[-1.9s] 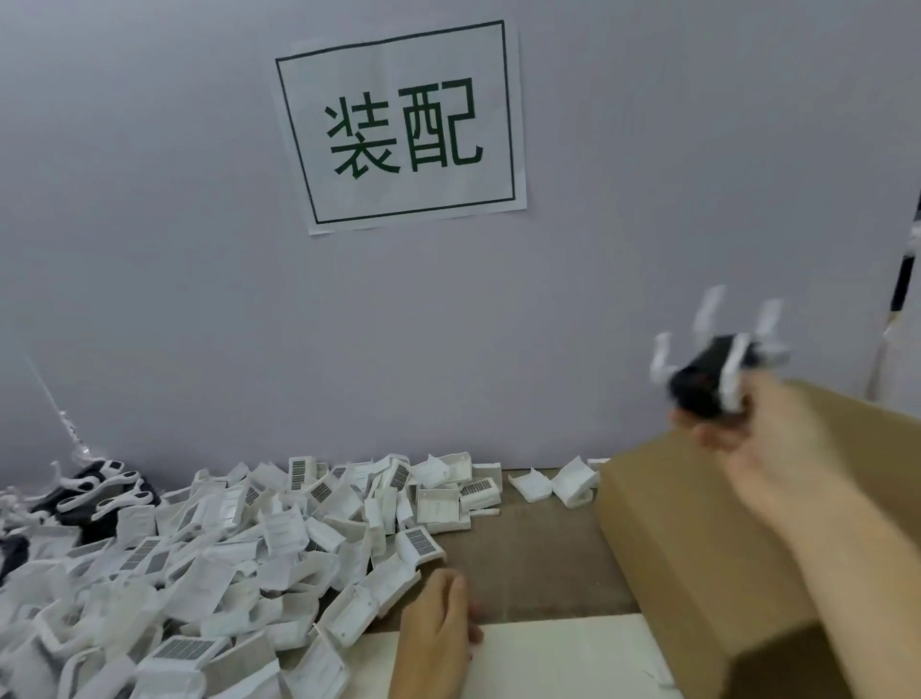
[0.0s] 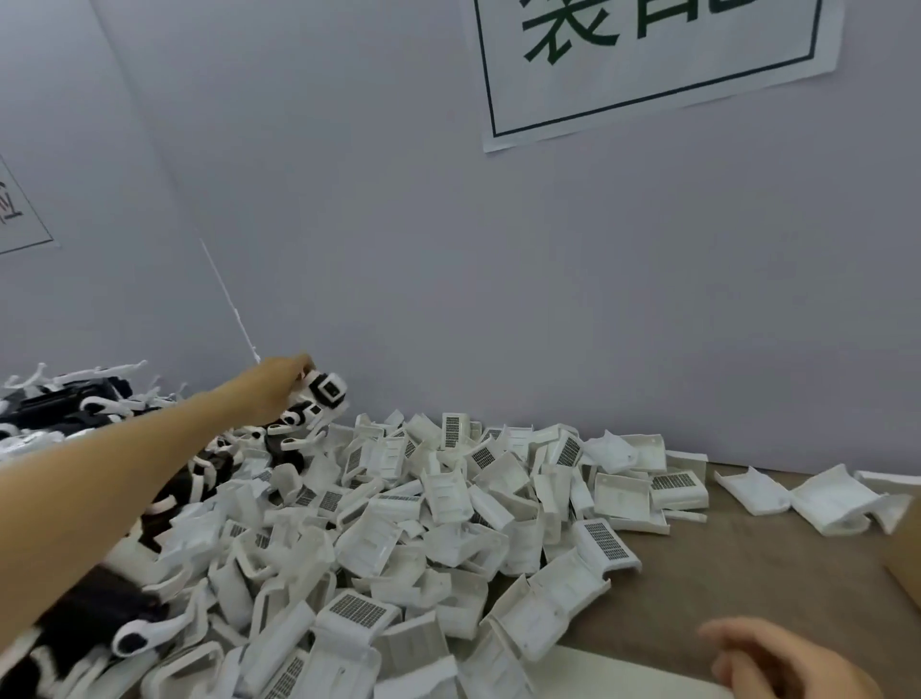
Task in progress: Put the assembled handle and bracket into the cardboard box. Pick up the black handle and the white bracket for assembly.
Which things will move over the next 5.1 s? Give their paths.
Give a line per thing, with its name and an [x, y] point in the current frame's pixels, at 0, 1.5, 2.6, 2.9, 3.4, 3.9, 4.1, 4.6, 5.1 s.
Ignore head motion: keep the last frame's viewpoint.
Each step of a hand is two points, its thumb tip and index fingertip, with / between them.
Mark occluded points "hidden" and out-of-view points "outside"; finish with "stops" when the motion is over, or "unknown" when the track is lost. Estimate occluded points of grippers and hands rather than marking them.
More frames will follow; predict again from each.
black toy robot dog with white legs: hidden [708, 618] [780, 653] [629, 582] [666, 610] [676, 609] stops

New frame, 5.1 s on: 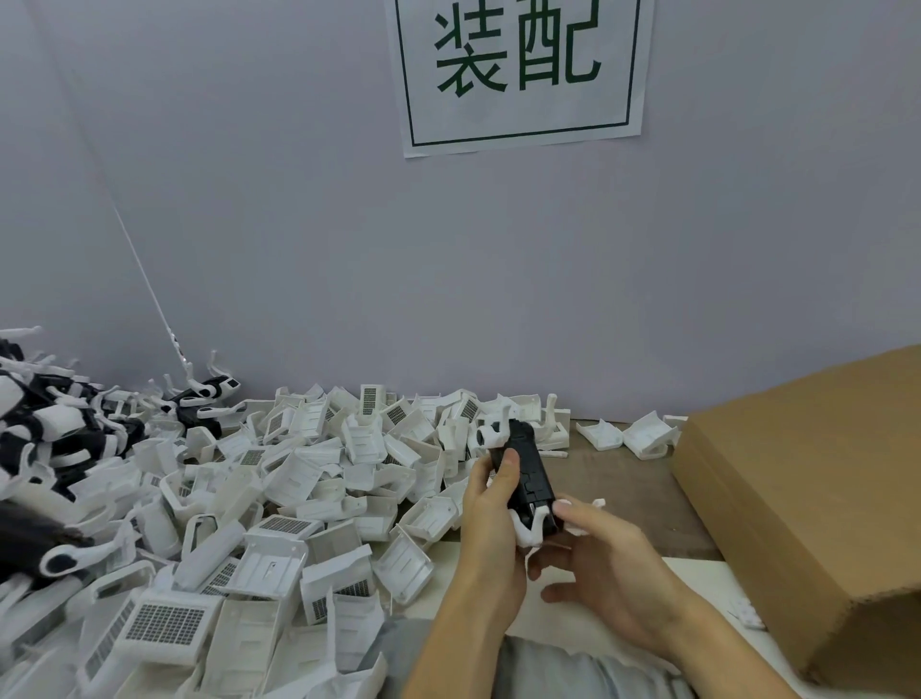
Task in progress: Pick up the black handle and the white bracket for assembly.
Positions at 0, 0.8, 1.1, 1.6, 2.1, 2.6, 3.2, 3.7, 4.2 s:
black toy robot dog with white legs: [527, 477] [466, 423] [446, 444] [511, 494] [536, 500] [557, 496] [573, 491] [568, 486] [528, 471]
white plastic cover with grid panel: [403, 568] [497, 537] [527, 527] [525, 480] [536, 483] [557, 494] [573, 487] [567, 481] [518, 460]
left hand: [518, 452]/[528, 461] [483, 401]/[478, 408] [474, 422]/[458, 421] [505, 461]/[518, 461] [543, 452]/[550, 446] [544, 451]/[567, 471] [564, 470]/[583, 466] [566, 474]/[582, 462] [526, 451]/[532, 487]
right hand: [539, 513]/[514, 520] [442, 581]/[415, 584] [545, 528]/[546, 511] [519, 500]/[519, 457] [550, 472]/[548, 461] [569, 460]/[545, 465] [583, 452]/[549, 469] [575, 458]/[552, 465] [523, 500]/[537, 457]

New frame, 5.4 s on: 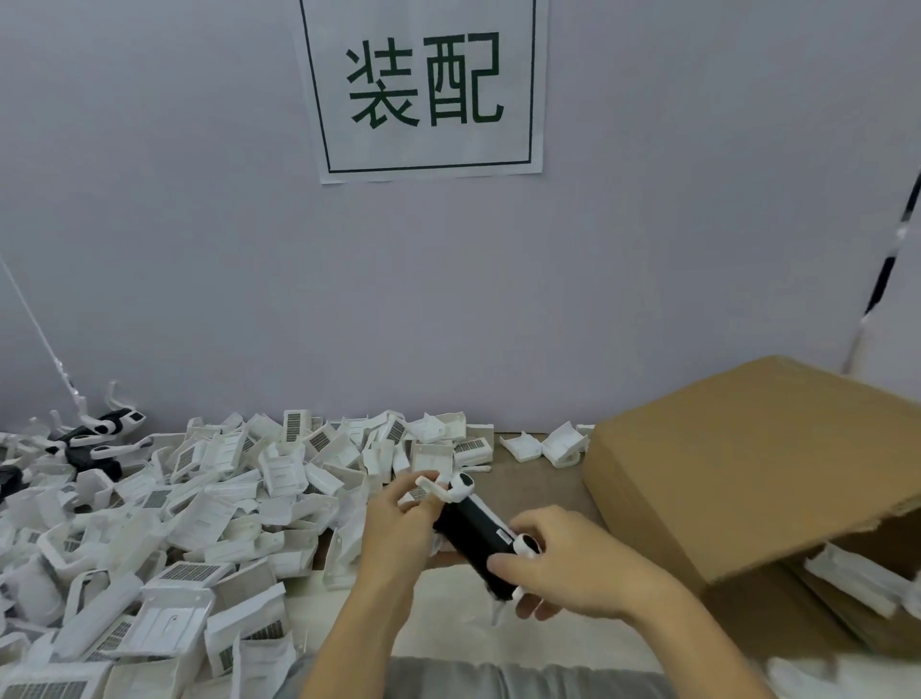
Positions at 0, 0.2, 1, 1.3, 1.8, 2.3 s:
black toy robot dog with white legs: [476, 536] [511, 535] [497, 598] [485, 605] [473, 548] [584, 444]
white plastic cover with grid panel: [489, 516] [529, 518] [474, 621] [463, 636] [478, 521] hidden
left hand: [440, 496]/[447, 476] [463, 478]/[480, 484] [425, 533]/[430, 510] [430, 540]/[455, 539] [418, 537]/[416, 496] [405, 532]/[435, 526]
right hand: [496, 557]/[491, 567] [523, 554]/[516, 564] [529, 589]/[527, 623] [513, 580]/[514, 632] [514, 550]/[499, 530] [612, 448]/[600, 461]

